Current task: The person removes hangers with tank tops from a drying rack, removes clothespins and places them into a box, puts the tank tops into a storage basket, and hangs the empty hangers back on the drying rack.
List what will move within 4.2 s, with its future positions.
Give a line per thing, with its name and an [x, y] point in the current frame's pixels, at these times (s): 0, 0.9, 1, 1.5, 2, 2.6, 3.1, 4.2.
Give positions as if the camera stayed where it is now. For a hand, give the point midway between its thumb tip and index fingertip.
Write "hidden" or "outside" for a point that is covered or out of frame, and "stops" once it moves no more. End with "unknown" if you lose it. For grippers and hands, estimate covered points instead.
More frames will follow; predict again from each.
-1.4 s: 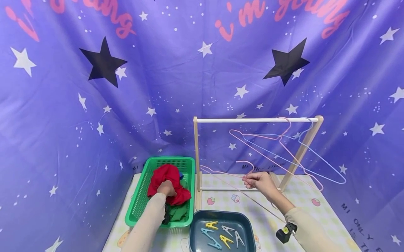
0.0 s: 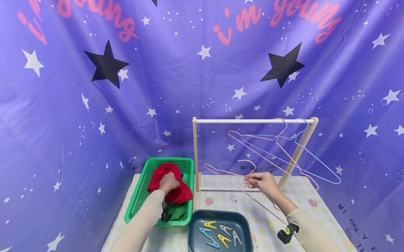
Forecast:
pink wire hanger: [247, 184] [249, 184] [249, 184] [251, 176] [258, 157] [266, 146] [270, 146] [266, 153]
right hand: [252, 180] [254, 180] [254, 180] [256, 172] [263, 152] [271, 136] [274, 133] [272, 142]

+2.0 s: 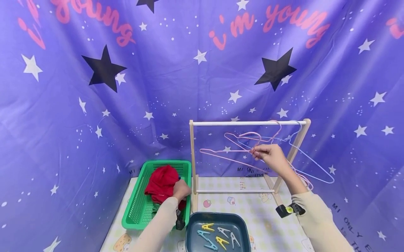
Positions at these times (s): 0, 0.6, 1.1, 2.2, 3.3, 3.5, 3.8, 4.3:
pink wire hanger: [254, 158] [261, 147] [265, 147] [262, 154] [259, 151] stops
right hand: [259, 152] [265, 137] [269, 134] [267, 143] [263, 143] stops

